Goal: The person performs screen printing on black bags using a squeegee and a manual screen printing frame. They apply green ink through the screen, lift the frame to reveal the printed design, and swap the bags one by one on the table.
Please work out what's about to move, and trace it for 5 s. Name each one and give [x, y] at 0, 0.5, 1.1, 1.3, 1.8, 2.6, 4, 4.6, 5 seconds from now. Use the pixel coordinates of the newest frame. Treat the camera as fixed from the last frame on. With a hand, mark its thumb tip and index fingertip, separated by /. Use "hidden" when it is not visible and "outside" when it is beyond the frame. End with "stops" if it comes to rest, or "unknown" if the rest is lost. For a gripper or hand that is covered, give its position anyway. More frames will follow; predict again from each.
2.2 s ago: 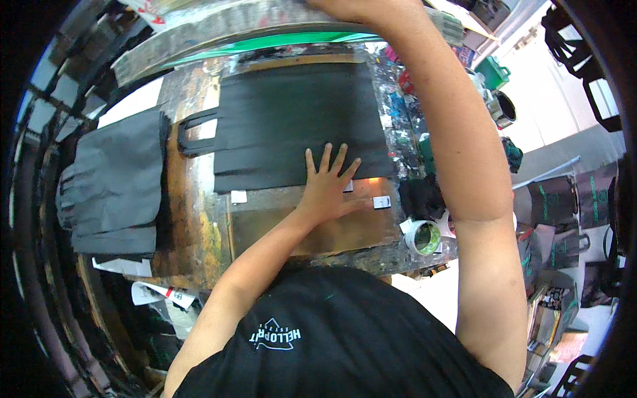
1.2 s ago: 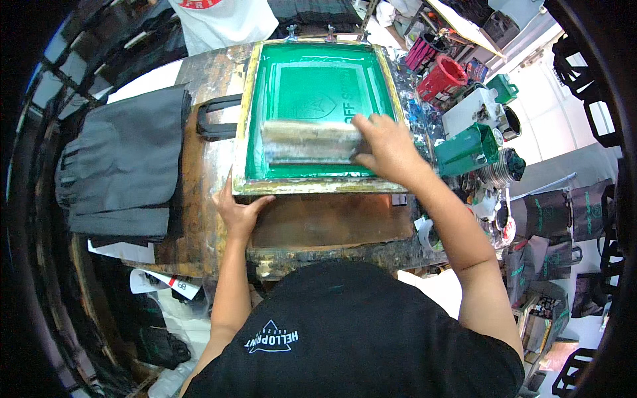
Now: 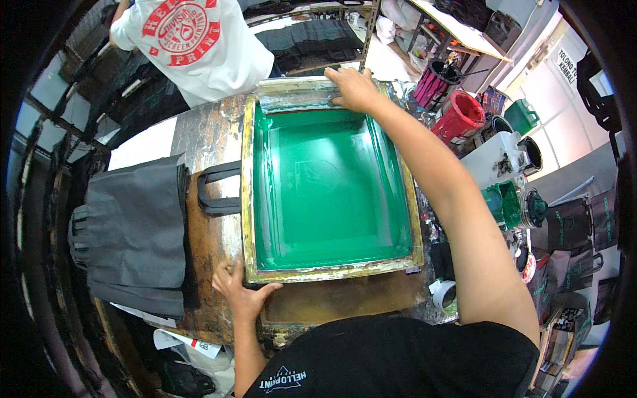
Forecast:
wooden screen printing frame with green mesh: [329, 185] [335, 188] [335, 188] [335, 188] [335, 188] [332, 192] [324, 84] [305, 86] [297, 92]
wooden-handled squeegee: [304, 95] [309, 104] [321, 115] [323, 138] [332, 221] [333, 262] [297, 27] [287, 27] [290, 16]
black tote bag: [221, 189] [221, 189] [221, 189] [221, 189] [221, 189] [221, 189] [283, 192] [136, 206] [109, 44]
left hand: [282, 286]/[236, 253] [304, 118]/[284, 95] [305, 125]/[279, 119] [307, 148]/[280, 142] [313, 234]/[284, 231] [270, 277]/[241, 255] [163, 179]/[160, 161] [110, 240]/[89, 242] [160, 264]/[150, 253]
right hand: [335, 101]/[328, 77] [342, 104]/[330, 91] [360, 121]/[354, 110] [365, 140]/[357, 127] [378, 220]/[373, 209] [374, 270]/[363, 253] [348, 5]/[394, 13] [372, 20]/outside [380, 16]/outside

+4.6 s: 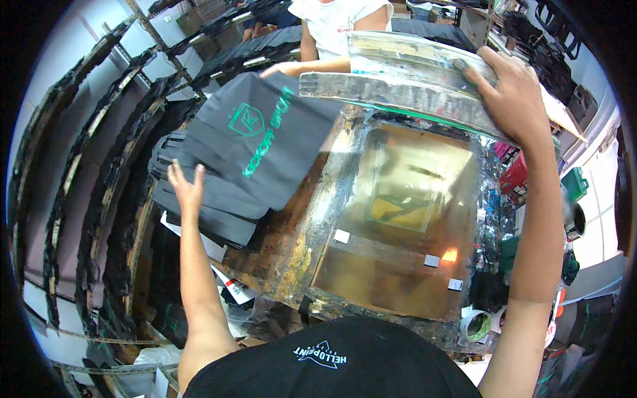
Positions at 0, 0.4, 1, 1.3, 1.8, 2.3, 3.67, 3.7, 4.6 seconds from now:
wooden screen printing frame with green mesh: [418, 103] [410, 106] [406, 102] [441, 116] [448, 127] [403, 180] [407, 198] [408, 198] [411, 186]
wooden-handled squeegee: [418, 60] [421, 54] [416, 63] [427, 74] [431, 90] [414, 150] [408, 119] [408, 119] [412, 128]
black tote bag: [257, 139] [305, 17] [305, 17] [305, 17] hidden hidden hidden hidden hidden
black tote bag: [221, 204] [231, 166] [320, 175] [391, 186] [406, 195] [321, 165] stops
left hand: [199, 167]/[177, 160] [237, 205]/[229, 195] [356, 212]/[354, 195] [424, 265]/[428, 221] [431, 284]/[439, 241] [344, 180]/[328, 154] [338, 263]/[313, 228] [338, 262]/[313, 225] [411, 134]/[388, 120]
right hand: [467, 70]/[483, 57] [472, 68]/[482, 57] [465, 65]/[483, 58] [458, 64]/[478, 66] [455, 64]/[477, 82] [455, 172]/[470, 144] [432, 131]/[432, 111] [432, 130]/[433, 110] [437, 138]/[435, 128]

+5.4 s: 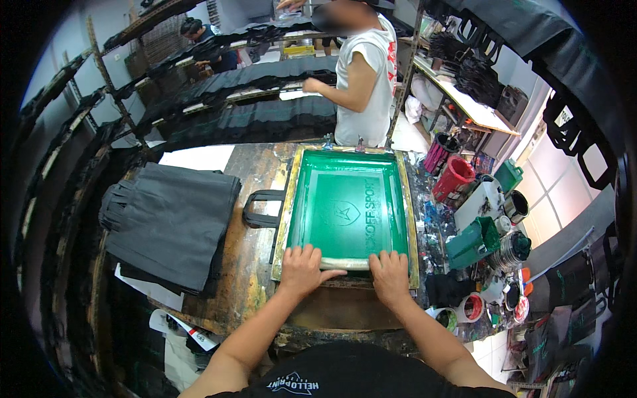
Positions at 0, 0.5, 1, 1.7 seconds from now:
wooden screen printing frame with green mesh: [346, 211] [346, 211] [353, 206] [348, 156]
wooden-handled squeegee: [345, 265] [341, 267] [341, 253] [344, 120]
black tote bag: [264, 209] [264, 209] [264, 209] [335, 219]
left hand: [342, 273]/[313, 262] [291, 284]/[262, 255] [278, 270]/[256, 246] [283, 256]/[264, 242]
right hand: [376, 268]/[373, 260] [365, 276]/[361, 259] [362, 263]/[363, 242] [355, 125]/[368, 106]

